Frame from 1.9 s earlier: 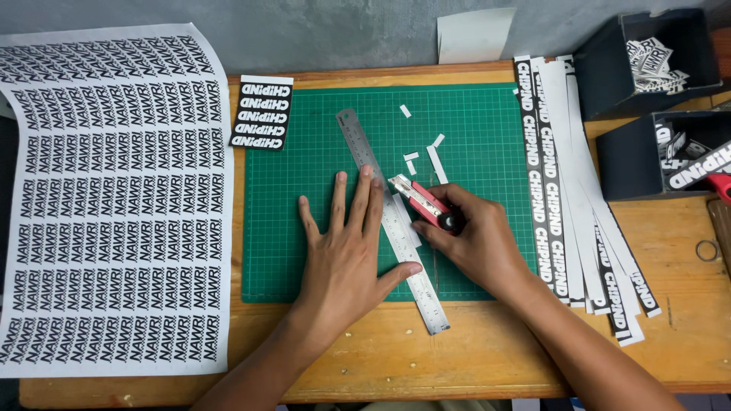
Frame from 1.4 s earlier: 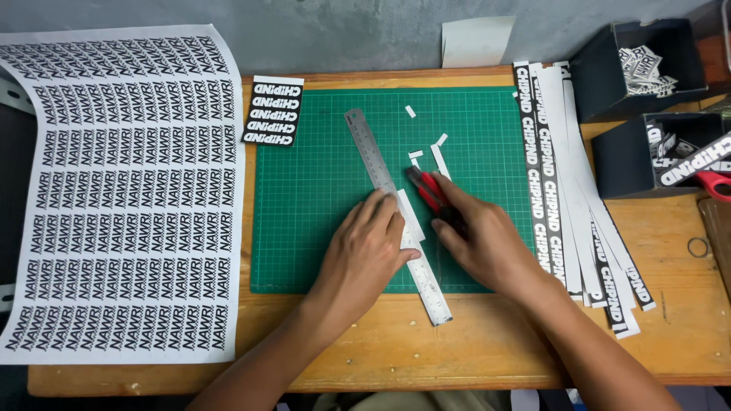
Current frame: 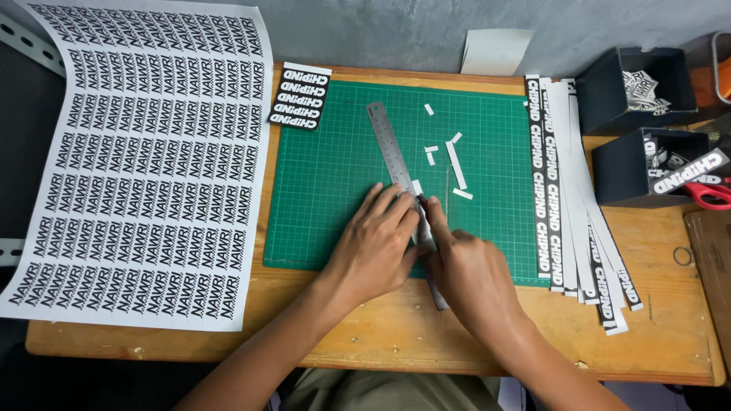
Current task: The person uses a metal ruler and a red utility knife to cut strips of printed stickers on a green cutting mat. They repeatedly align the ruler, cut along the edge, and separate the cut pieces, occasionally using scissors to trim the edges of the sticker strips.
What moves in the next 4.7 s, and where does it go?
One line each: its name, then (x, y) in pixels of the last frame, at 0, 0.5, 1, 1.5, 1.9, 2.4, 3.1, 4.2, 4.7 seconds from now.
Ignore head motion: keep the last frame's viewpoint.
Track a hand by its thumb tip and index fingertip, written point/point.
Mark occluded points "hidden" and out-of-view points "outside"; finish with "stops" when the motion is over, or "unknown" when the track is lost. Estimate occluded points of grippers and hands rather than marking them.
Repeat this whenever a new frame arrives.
metal ruler: (407, 205) (409, 206) (408, 216) (408, 212) (409, 212) (404, 215) (401, 216) (388, 223) (387, 223)
red utility knife: (426, 217) (455, 262) (450, 189) (453, 214) (451, 216) (437, 228) (443, 222) (447, 219) (444, 225)
left hand: (416, 251)/(413, 220) (427, 250)/(416, 216) (438, 275)/(416, 213) (436, 273)/(409, 185) (435, 272)/(409, 186) (432, 267)/(407, 186) (431, 263)/(406, 187) (405, 236)/(403, 217) (399, 232)/(412, 220)
right hand: (441, 254)/(430, 201) (457, 291)/(447, 239) (466, 209)/(456, 179) (469, 227)/(459, 205) (469, 229)/(458, 206) (454, 240)/(442, 219) (460, 235)/(448, 213) (460, 231)/(450, 211) (449, 237)/(440, 214)

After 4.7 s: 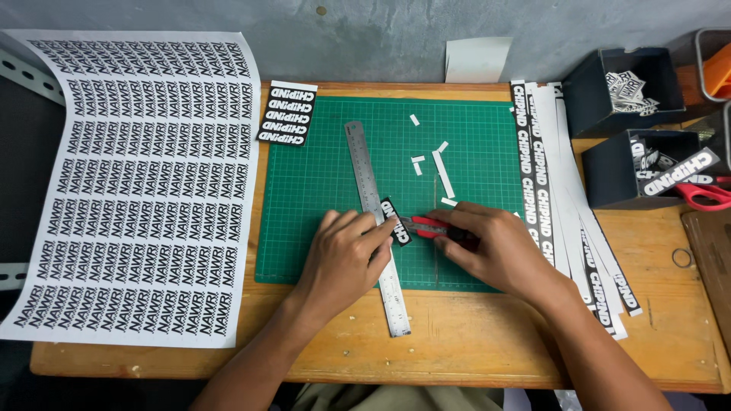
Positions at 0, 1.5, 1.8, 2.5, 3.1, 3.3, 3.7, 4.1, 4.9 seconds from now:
red utility knife: (432, 228) outside (623, 219) (557, 169) (575, 168) (584, 165) (569, 166) (534, 234) (447, 167)
single CHIPIND sticker: (395, 221) (661, 165) (662, 164) hidden hidden hidden hidden hidden hidden
pile of long CHIPIND sticker strips: (556, 200) (556, 200) (556, 200) (551, 197) (555, 200) (553, 199) (554, 199) (538, 189) (538, 189)
left hand: (387, 237)/(400, 225) (586, 216)/(638, 165) (512, 232)/(537, 203) (436, 231)/(446, 210) (440, 236)/(448, 217) (441, 240)/(449, 220) (437, 244)/(445, 221) (447, 250)/(453, 227) (423, 226)/(432, 216)
right hand: (437, 240)/(428, 218) outside (610, 234)/(621, 206) (547, 203)/(575, 185) (551, 198)/(587, 178) (563, 192)/(598, 176) (549, 193)/(582, 175) (542, 244)/(534, 237) (452, 179)/(454, 170)

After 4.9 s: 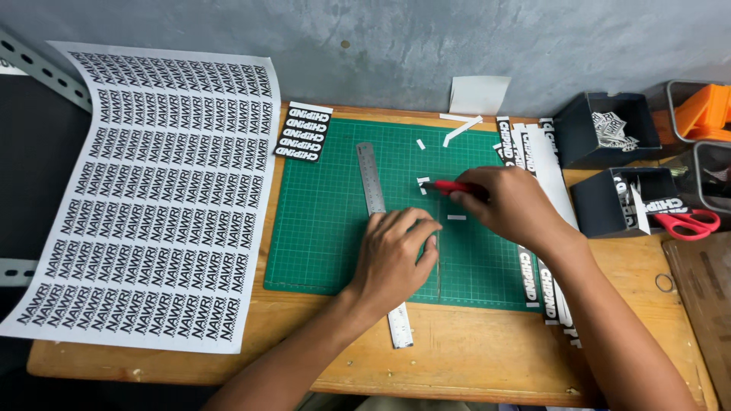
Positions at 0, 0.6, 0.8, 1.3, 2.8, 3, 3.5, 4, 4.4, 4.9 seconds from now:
metal ruler: (384, 244) (384, 244) (384, 244) (384, 244) (393, 243) (393, 243) (408, 243) (409, 241) stops
red utility knife: (452, 187) (340, 143) (314, 153) (396, 166) (462, 220) (461, 220) (441, 222) stops
block of five CHIPIND stickers: (303, 132) (303, 132) (300, 127) (344, 125) (414, 230) (412, 233) (396, 233) stops
left hand: (430, 239)/(439, 230) (325, 197)/(318, 186) (317, 198)/(304, 176) (355, 164)/(323, 122) (415, 265)/(392, 183) (389, 272)/(385, 184) (419, 274)/(405, 189) (432, 270)/(409, 188) (435, 272)/(413, 185) (431, 283)/(411, 190)
right hand: (457, 198)/(459, 190) (339, 164)/(330, 133) (319, 168)/(305, 144) (369, 158)/(369, 149) (446, 232)/(458, 239) (448, 236)/(454, 237) (431, 232)/(434, 233) (429, 233)/(427, 210) (427, 236)/(429, 205) (429, 238)/(425, 205)

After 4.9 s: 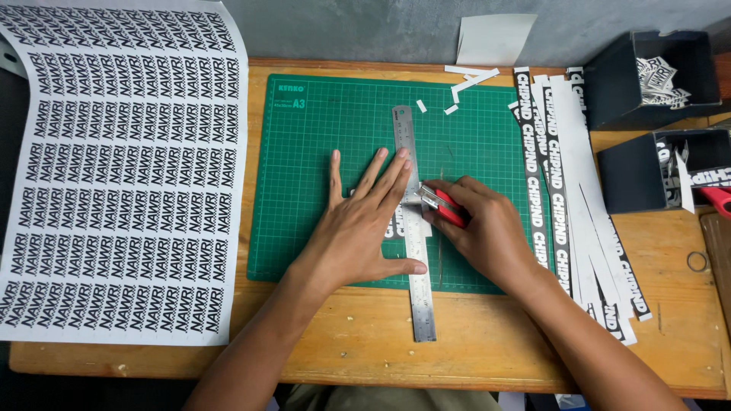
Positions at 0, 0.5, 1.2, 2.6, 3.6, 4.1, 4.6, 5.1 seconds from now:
red utility knife: (444, 205) (445, 207) (449, 205) (448, 206) (449, 205) (448, 205) (474, 181) (473, 181)
right hand: (430, 219)/(426, 181) (430, 219)/(427, 180) (434, 224)/(429, 184) (434, 224)/(430, 183) (436, 221)/(431, 189) (431, 221)/(425, 180) (444, 195)/(439, 172) (443, 195)/(438, 173)

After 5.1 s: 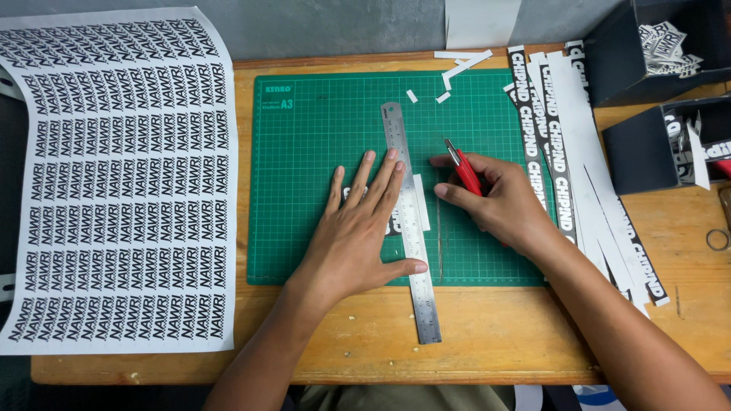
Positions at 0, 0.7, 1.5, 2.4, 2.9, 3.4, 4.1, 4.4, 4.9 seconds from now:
red utility knife: (466, 171) (464, 172) (464, 172) (463, 172) (463, 172) (462, 172) (444, 187) stops
left hand: (429, 268)/(403, 165) (430, 267)/(402, 164) (427, 263)/(405, 169) (427, 259)/(404, 167) (427, 260)/(403, 166) (425, 261)/(407, 175) (430, 262)/(409, 186) stops
right hand: (435, 188)/(430, 165) (435, 188)/(430, 165) (434, 189)/(430, 166) (434, 190)/(430, 165) (434, 191)/(430, 165) (434, 189)/(429, 164) (432, 204)/(426, 174) stops

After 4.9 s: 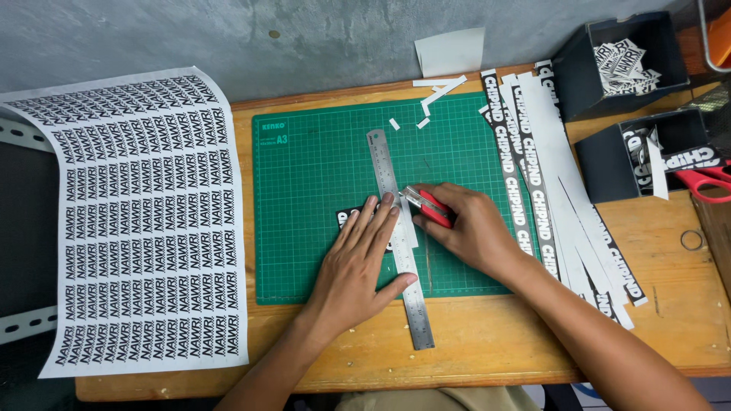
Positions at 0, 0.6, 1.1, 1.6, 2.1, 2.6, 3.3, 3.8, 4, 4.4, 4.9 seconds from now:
metal ruler: (400, 239) (396, 240) (394, 242) (393, 242) (392, 241) (387, 240) (389, 246) (390, 240) (392, 240) (419, 228) (435, 217)
red utility knife: (429, 207) (442, 203) (419, 222) (413, 222) (404, 220) (416, 271) (433, 182) (394, 223) (397, 219) (427, 214) (438, 218)
white paper offcut strip: (411, 228) (411, 228) (411, 228) (411, 228) (413, 223) (414, 219) (338, 139) stops
left hand: (417, 278)/(396, 210) (414, 283)/(394, 217) (410, 285)/(390, 219) (406, 288)/(389, 219) (400, 289)/(389, 223) (404, 282)/(388, 225) (381, 253)/(364, 196) (360, 262)/(351, 192) (357, 262)/(352, 194) (356, 260)/(351, 193) (362, 266)/(355, 192)
right hand: (417, 221)/(411, 195) (436, 223)/(431, 186) (415, 247)/(418, 201) (411, 243)/(413, 197) (409, 241)/(411, 199) (422, 299)/(426, 249) (425, 202)/(431, 158) (380, 263)/(388, 198) (385, 262)/(394, 194) (425, 246)/(436, 178) (442, 239)/(456, 171)

